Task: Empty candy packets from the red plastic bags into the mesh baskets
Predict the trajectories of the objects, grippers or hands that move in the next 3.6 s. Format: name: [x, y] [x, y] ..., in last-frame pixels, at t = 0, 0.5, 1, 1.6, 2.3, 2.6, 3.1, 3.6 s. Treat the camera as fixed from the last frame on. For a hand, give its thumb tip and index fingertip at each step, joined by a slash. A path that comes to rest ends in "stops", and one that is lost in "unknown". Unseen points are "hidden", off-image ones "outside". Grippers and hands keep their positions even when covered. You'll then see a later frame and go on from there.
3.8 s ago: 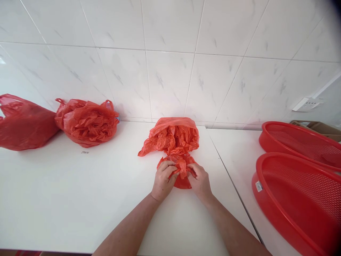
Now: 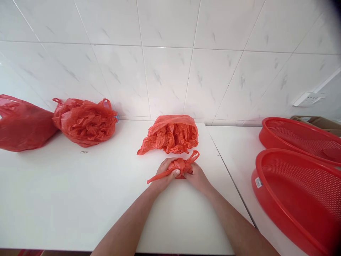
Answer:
left hand: [179, 170]/[179, 160] [175, 165]/[178, 164] [174, 166]/[177, 159] [167, 161]/[173, 157] [167, 160]/[171, 155] [172, 164]/[170, 153] [172, 165]/[176, 162] [171, 163]/[167, 173]
right hand: [182, 171]/[180, 167] [185, 169]/[181, 167] [190, 162]/[185, 161] [195, 159]/[191, 160] [198, 157]/[197, 158] [198, 158]/[196, 160] [195, 160]/[193, 160] [196, 160]/[193, 161]

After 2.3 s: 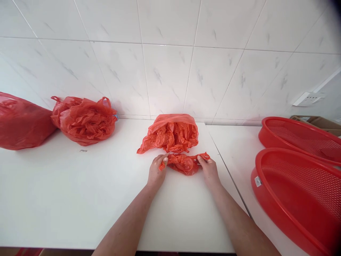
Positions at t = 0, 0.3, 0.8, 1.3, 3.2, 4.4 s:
small red plastic bag of candy: [184, 164] [184, 165] [183, 165] [183, 167] [178, 171] [162, 162]
left hand: [167, 159]/[171, 154] [172, 163]/[170, 152] [172, 164]/[176, 161] [171, 162]/[167, 172] [176, 168]/[173, 175] [161, 152]/[165, 153]
right hand: [198, 156]/[196, 157] [198, 157]/[196, 158] [195, 159]/[193, 159] [196, 159]/[193, 160] [177, 171]/[174, 168] [184, 166]/[178, 165]

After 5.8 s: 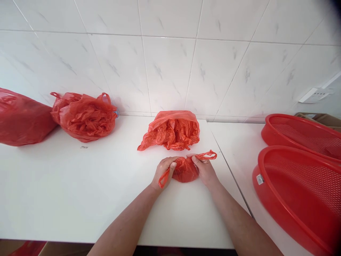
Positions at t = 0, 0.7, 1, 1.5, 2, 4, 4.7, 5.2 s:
small red plastic bag of candy: [184, 169] [183, 166] [183, 160] [185, 160] [181, 160] [181, 157] [181, 161] [181, 160]
left hand: [177, 163]/[183, 159] [174, 164]/[177, 161] [164, 160]/[169, 158] [167, 159]/[168, 160] [161, 158]/[164, 153] [192, 166]/[196, 168] [177, 165]/[179, 150] [175, 168]/[174, 152]
right hand: [193, 156]/[187, 156] [191, 161]/[189, 156] [202, 155]/[201, 153] [204, 153]/[204, 158] [197, 163]/[194, 157] unknown

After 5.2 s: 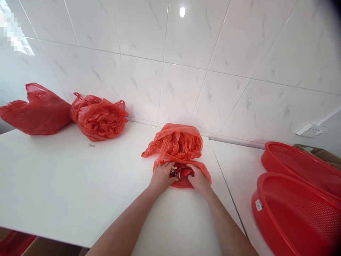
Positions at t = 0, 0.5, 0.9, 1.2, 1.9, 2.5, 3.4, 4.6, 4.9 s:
left hand: [176, 179]/[177, 163] [173, 169]/[177, 162] [170, 166]/[178, 159] [167, 167]/[176, 157] [169, 168]/[174, 157] [173, 165]/[178, 163] [173, 167]/[178, 162] [170, 165]/[174, 162] [170, 166]/[173, 162]
right hand: [191, 176]/[186, 165] [195, 173]/[188, 166] [190, 171]/[186, 167] [193, 168]/[190, 173] [189, 167]/[187, 164] [188, 173]/[184, 171] [193, 167]/[189, 165] [180, 178]/[175, 173] [178, 183]/[174, 169]

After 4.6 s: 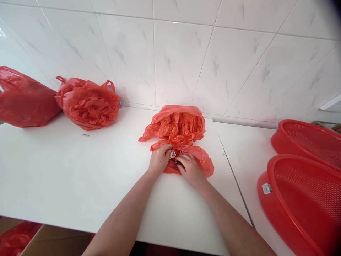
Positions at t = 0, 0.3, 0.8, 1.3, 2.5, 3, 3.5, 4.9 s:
dark brown candy packet: [174, 156] [175, 162] [179, 156] stops
left hand: [169, 152]/[173, 148] [168, 153]/[172, 149] [176, 158]/[181, 154] [183, 162]/[183, 163] [177, 161]/[182, 162] [177, 164]/[183, 160] [178, 165]/[186, 158] [179, 160]/[179, 149]
right hand: [180, 165]/[174, 160] [177, 170]/[172, 156] [187, 158]/[189, 157] [187, 157]/[189, 160] [187, 158]/[185, 153] [188, 157]/[189, 156] [189, 156]/[189, 154] [183, 163]/[180, 157]

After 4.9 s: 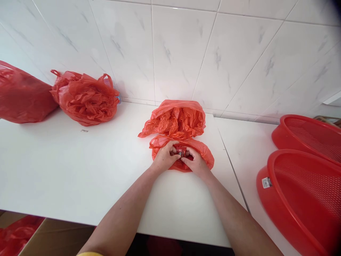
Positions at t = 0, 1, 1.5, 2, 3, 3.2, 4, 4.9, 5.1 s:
left hand: [179, 155]/[179, 144] [176, 150]/[178, 146] [175, 150]/[177, 146] [172, 149]/[176, 146] stops
right hand: [183, 158]/[180, 152] [182, 160]/[179, 153] [183, 159]/[181, 151] [186, 155]/[182, 146] [187, 155]/[186, 148] [188, 156]/[186, 148] [190, 156]/[185, 152] [190, 153]/[184, 147] [190, 154]/[186, 146]

